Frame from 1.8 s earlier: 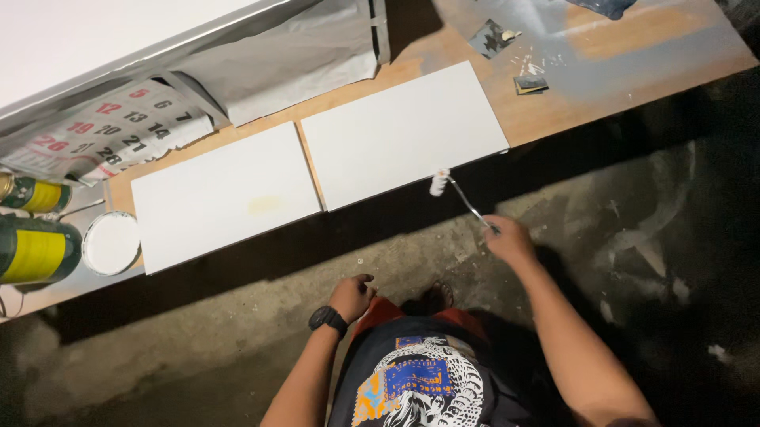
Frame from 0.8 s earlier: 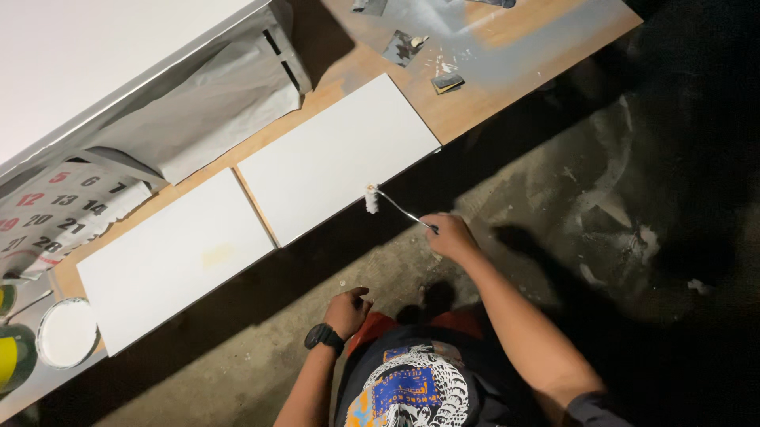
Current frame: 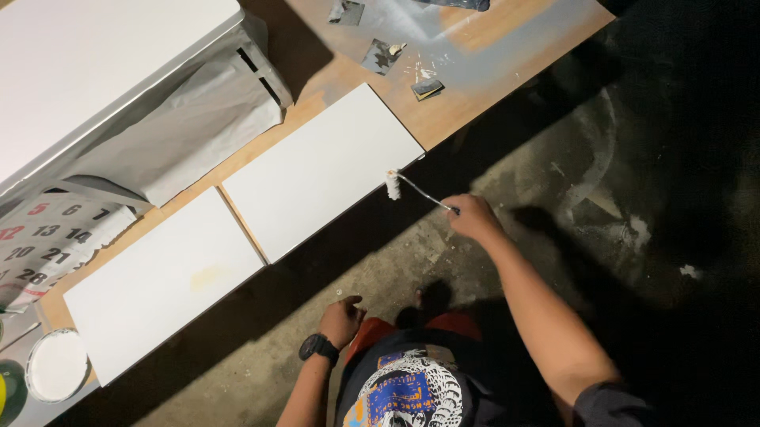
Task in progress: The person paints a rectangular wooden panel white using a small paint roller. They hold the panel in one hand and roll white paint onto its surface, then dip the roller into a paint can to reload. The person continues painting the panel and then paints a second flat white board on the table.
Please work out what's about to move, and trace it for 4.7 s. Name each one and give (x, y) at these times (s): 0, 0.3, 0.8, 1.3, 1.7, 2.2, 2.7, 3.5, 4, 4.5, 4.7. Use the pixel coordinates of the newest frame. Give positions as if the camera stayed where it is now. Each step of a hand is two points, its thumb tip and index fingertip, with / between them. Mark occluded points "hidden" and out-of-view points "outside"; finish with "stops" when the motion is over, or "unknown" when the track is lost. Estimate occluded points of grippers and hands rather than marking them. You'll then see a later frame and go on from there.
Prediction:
small white paint roller: (416, 187) (443, 168) (448, 169) (443, 173) (444, 171) (448, 172) (420, 178) (299, 257) (362, 212) (432, 166) (397, 187)
right hand: (450, 219)/(443, 210) (473, 204)/(468, 194) (476, 208)/(469, 199) (465, 209)/(461, 203) (467, 213)/(464, 206) (478, 213)/(472, 218) (452, 213)/(447, 205) (340, 271)/(334, 264) (405, 229)/(398, 221) (474, 191)/(465, 183) (440, 204)/(432, 196)

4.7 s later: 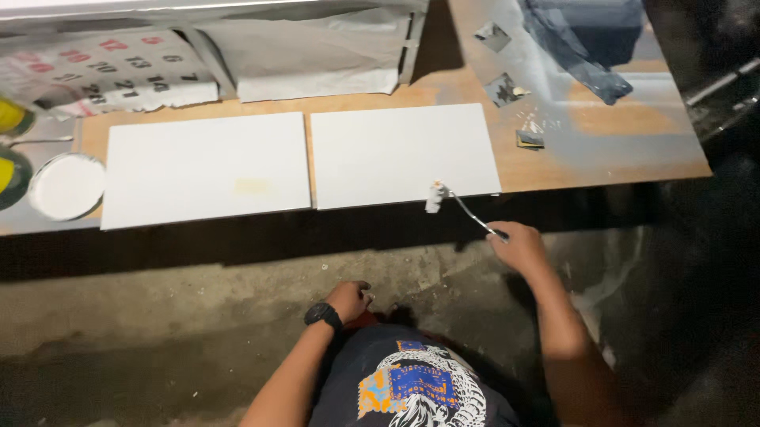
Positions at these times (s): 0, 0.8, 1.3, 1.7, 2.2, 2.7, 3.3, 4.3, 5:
small white paint roller: (461, 205) (331, 195) (322, 200) (323, 199) (257, 205) (136, 216) (144, 216) (323, 185) (328, 166)
left hand: (373, 300)/(374, 290) (347, 297)/(345, 288) (327, 284)/(331, 276) (310, 286)/(309, 283) (260, 292)/(262, 287) (214, 312)/(222, 308) (203, 312)/(205, 308) (323, 269)/(321, 265) (321, 282)/(316, 284)
right hand: (491, 241)/(486, 230) (380, 230)/(374, 222) (383, 217)/(367, 204) (380, 197)/(365, 192) (319, 203)/(301, 198) (199, 209)/(186, 206) (204, 209)/(194, 208) (381, 184)/(368, 178) (385, 160)/(378, 162)

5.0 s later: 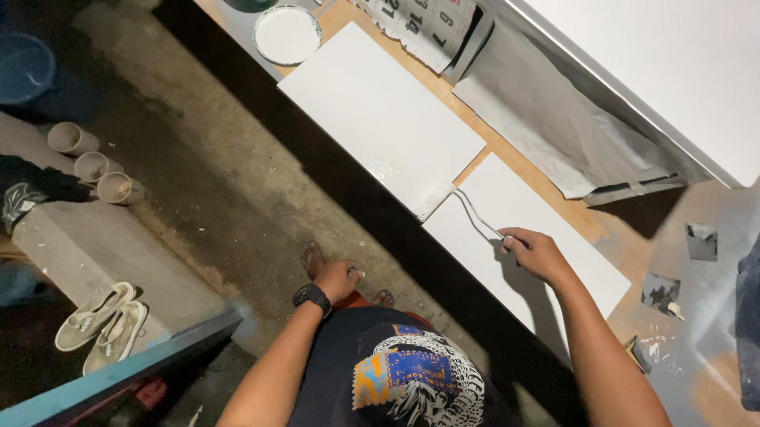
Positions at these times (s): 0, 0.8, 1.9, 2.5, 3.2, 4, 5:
small white paint roller: (463, 203) (376, 114) (458, 206) (407, 159) (309, 72) (353, 72) (492, 174)
left hand: (366, 274)/(360, 269) (339, 254)/(341, 251) (402, 268)/(403, 259) (381, 270)/(383, 269) (337, 266)/(338, 268) (343, 269)/(351, 268) (413, 264)/(416, 269)
right hand: (510, 247)/(502, 240) (415, 155)/(409, 143) (509, 248)/(497, 237) (451, 196)/(443, 187) (348, 100)/(343, 95) (391, 100)/(381, 96) (546, 213)/(533, 206)

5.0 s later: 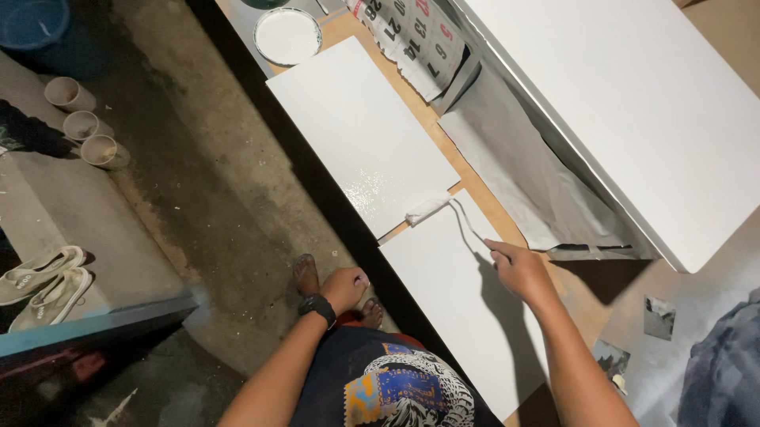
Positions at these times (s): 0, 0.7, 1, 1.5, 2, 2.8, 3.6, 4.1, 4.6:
small white paint roller: (456, 210) (417, 160) (369, 95) (335, 35) (368, 71) (469, 188) (449, 144) (392, 67) (365, 21)
left hand: (366, 284)/(368, 290) (338, 276)/(344, 282) (307, 274)/(312, 275) (281, 256)/(294, 262) (301, 263)/(309, 265) (356, 274)/(359, 278) (342, 275)/(345, 277) (312, 250)/(320, 255) (296, 236)/(303, 242)
right hand: (501, 259)/(490, 250) (458, 199)/(450, 191) (404, 130)/(398, 124) (371, 73)/(364, 69) (405, 106)/(397, 104) (510, 233)/(501, 223) (490, 186)/(480, 178) (426, 102)/(415, 102) (401, 59)/(395, 59)

